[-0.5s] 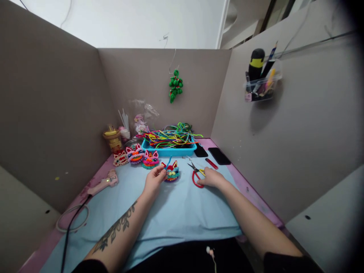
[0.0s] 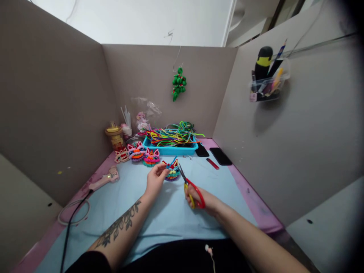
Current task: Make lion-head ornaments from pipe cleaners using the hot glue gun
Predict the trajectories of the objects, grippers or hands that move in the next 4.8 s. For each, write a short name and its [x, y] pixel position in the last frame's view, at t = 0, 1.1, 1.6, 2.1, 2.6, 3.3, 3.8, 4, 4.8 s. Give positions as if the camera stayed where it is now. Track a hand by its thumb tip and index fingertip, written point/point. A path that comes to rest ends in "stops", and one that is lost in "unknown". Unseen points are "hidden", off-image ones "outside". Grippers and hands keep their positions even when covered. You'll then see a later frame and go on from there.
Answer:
scissors with red and yellow handles: [191, 189] [181, 141] [196, 170] [205, 173] stops
small blue and red pipe-cleaner horn: [169, 166] [170, 134] [165, 151] [174, 173] stops
left hand: [169, 170]/[166, 166] [172, 134]/[170, 132] [166, 150]/[164, 151] [175, 175]/[176, 176] [175, 172]/[176, 172] [177, 175]/[175, 173] [178, 176]/[176, 174] [177, 177]/[177, 170] [174, 176]/[175, 173]
right hand: [189, 183]/[189, 193] [171, 141]/[179, 145] [199, 174]/[200, 173] [177, 176]/[173, 175] [181, 175]/[178, 175] [181, 174]/[179, 173] [180, 175]/[179, 175] [181, 173]/[180, 173] [181, 176]/[178, 170]

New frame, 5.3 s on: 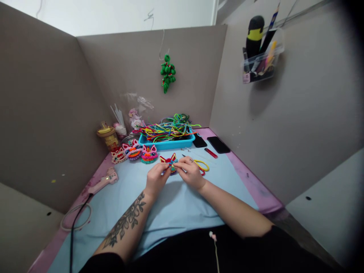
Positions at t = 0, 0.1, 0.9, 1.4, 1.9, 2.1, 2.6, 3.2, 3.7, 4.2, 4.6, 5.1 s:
left hand: [170, 170]/[170, 167] [170, 170]/[170, 168] [170, 169]/[170, 168] [171, 168]/[171, 165] [172, 170]/[173, 165] [172, 170]/[174, 164] [173, 170]/[173, 165] [173, 173]/[177, 169] [174, 173]/[175, 169] stops

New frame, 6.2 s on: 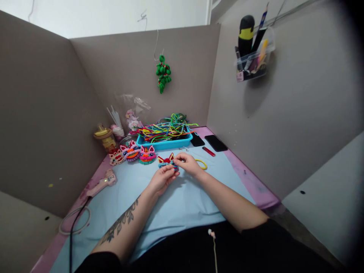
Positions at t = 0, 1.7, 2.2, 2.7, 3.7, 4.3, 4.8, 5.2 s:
small blue and red pipe-cleaner horn: [175, 166] [184, 162] [191, 155] [187, 159] [179, 165] stops
pink hot glue gun: [105, 181] [105, 180] [106, 172] [125, 175] [167, 182] stops
left hand: [175, 170]/[175, 167] [108, 186]/[104, 186] [107, 178]/[104, 178] unknown
right hand: [174, 161]/[174, 163] [186, 159]/[187, 160] [191, 154]/[192, 154] [186, 158]/[188, 157] [179, 163]/[181, 163] stops

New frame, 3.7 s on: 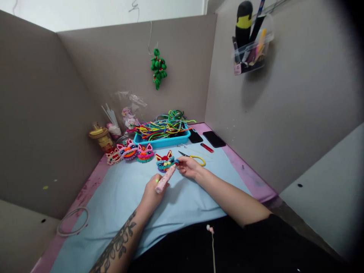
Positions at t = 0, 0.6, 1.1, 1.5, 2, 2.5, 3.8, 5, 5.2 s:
small blue and red pipe-cleaner horn: [177, 162] [177, 163] [177, 162] [177, 163] [178, 163] [177, 161] [161, 156] stops
pink hot glue gun: [165, 180] [165, 179] [165, 178] [165, 179] [165, 179] [167, 182] [103, 182] stops
left hand: [166, 184]/[161, 185] [166, 183]/[161, 185] [165, 183]/[160, 186] [165, 183]/[160, 186] [166, 184]/[161, 186] [166, 184]/[164, 185] [103, 182]/[101, 181] [103, 182]/[101, 174] [132, 170]/[134, 160]
right hand: [177, 161]/[179, 160] [177, 160]/[179, 160] [178, 160]/[179, 160] [177, 161]/[179, 160] [178, 160]/[180, 160] [178, 158]/[180, 159] [168, 150]/[167, 152] stops

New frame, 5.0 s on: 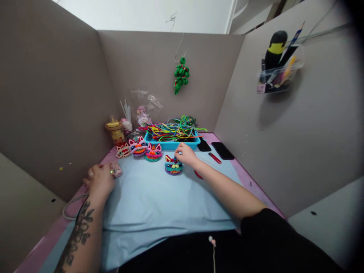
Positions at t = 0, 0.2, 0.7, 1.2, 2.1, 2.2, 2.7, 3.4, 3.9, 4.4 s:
left hand: [113, 173]/[111, 164] [142, 166]/[145, 156] [164, 156]/[166, 154] [167, 157]/[167, 158] [168, 157]/[168, 158] [167, 157]/[168, 158] [169, 157]/[168, 154] [171, 159]/[171, 156] stops

